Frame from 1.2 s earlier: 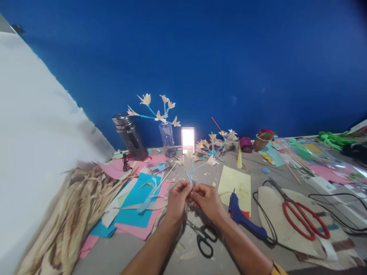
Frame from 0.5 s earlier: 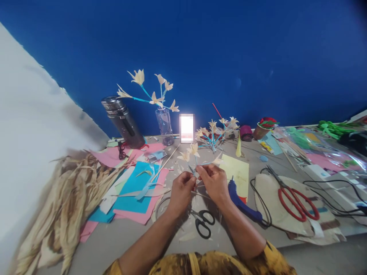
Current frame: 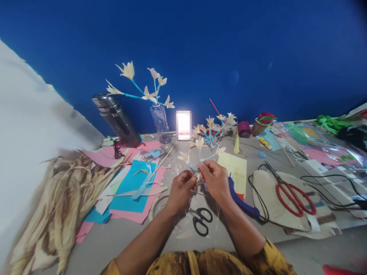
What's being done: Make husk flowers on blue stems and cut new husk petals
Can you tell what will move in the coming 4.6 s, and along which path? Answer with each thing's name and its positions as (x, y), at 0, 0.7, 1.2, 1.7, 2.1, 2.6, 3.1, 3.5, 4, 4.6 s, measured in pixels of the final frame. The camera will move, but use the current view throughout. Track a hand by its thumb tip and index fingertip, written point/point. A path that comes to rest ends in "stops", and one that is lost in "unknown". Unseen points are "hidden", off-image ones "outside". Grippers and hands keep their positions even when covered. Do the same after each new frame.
husk flower sprig with blue stems: (198, 161) (187, 156) (198, 163) (195, 162) (195, 161) (193, 161) (193, 160) (193, 161) (198, 163) (196, 161)
left hand: (198, 177)/(195, 180) (190, 172)/(187, 175) (197, 177)/(194, 177) (194, 173)/(195, 172) (193, 172)/(190, 171) (190, 171)/(188, 176) (188, 171)/(186, 175) (191, 172)/(188, 178) (191, 174)/(191, 179) (187, 174)/(188, 178)
right hand: (200, 163)/(199, 172) (192, 170)/(191, 173) (200, 157)/(200, 168) (203, 157)/(201, 165) (199, 159)/(199, 169) (194, 165)/(195, 171) (193, 167)/(196, 175) (194, 165)/(197, 171) (199, 166)/(200, 168) (199, 160)/(197, 164)

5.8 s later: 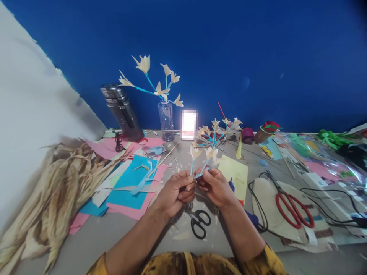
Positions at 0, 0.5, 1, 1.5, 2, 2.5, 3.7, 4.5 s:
husk flower sprig with blue stems: (199, 165) (199, 162) (197, 161) (197, 162) (195, 161) (192, 161) (188, 159) (192, 163)
left hand: (196, 178)/(191, 184) (190, 178)/(192, 182) (195, 175)/(192, 181) (197, 175)/(190, 178) (192, 172)/(188, 178) (194, 172)/(187, 177) (189, 172)/(186, 173) (193, 174)/(186, 178)
right hand: (203, 172)/(199, 176) (197, 171)/(199, 176) (201, 168)/(203, 180) (199, 168)/(199, 177) (196, 169)/(197, 171) (196, 167)/(197, 169) (186, 181)/(185, 185) (196, 168)/(195, 171)

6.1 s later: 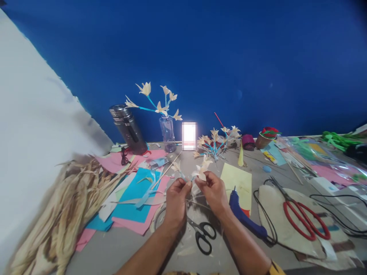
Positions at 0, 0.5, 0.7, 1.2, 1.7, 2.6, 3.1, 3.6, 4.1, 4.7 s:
husk flower sprig with blue stems: (194, 171) (195, 172) (195, 172) (187, 168) (193, 172) (183, 170) (188, 170) (190, 171) (189, 170) (190, 174)
left hand: (194, 182)/(191, 186) (195, 182)/(191, 187) (198, 184)/(194, 186) (188, 178)/(185, 184) (196, 183)/(194, 186) (189, 179)/(187, 184) (191, 180)/(190, 182) (190, 181)/(188, 179) stops
right hand: (194, 180)/(197, 180) (197, 175)/(193, 181) (196, 177)/(194, 181) (190, 182)/(188, 180) (195, 178)/(193, 181) (191, 188)/(189, 195) (191, 185)/(191, 186) (192, 184)/(191, 187) (192, 187)/(190, 190) (189, 187)/(188, 192)

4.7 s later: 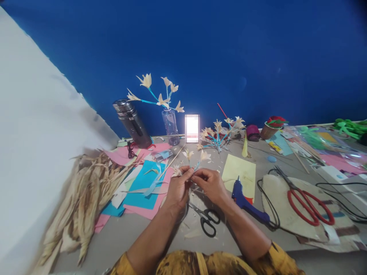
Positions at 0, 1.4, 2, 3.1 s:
husk flower sprig with blue stems: (194, 164) (202, 159) (192, 160) (207, 145)
left hand: (195, 170)/(190, 170) (210, 180)/(204, 182) (195, 172)/(194, 174) (138, 156)/(141, 158)
right hand: (192, 176)/(192, 181) (203, 167)/(200, 166) (196, 178)/(191, 181) (204, 171)/(202, 173)

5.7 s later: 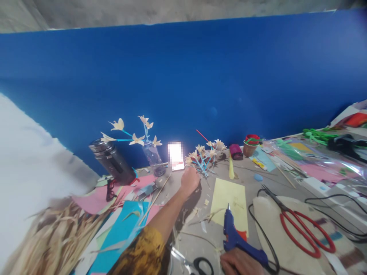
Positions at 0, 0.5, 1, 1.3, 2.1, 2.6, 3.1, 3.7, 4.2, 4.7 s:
left hand: (199, 175)/(200, 178) (179, 207)/(170, 226) unknown

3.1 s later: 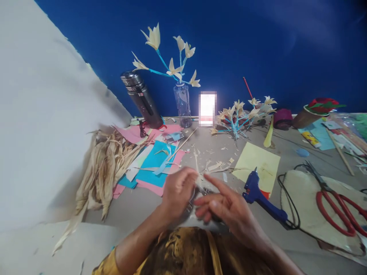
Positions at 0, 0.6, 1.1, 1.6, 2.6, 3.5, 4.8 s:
dried corn husk: (109, 177) (109, 177) (109, 177) (109, 177) (101, 173) (100, 178) (174, 166)
left hand: (193, 173)/(196, 183) (169, 151)/(168, 157) (156, 140)/(157, 149) (150, 145)/(155, 143) (122, 166)/(121, 168) (91, 185)/(89, 189) (167, 191)/(174, 175)
right hand: (211, 197)/(202, 182) (215, 194)/(210, 193) (215, 198)/(213, 203) (218, 211)/(214, 208) (213, 200)/(211, 199) (212, 198)/(212, 196) (189, 176)/(189, 179)

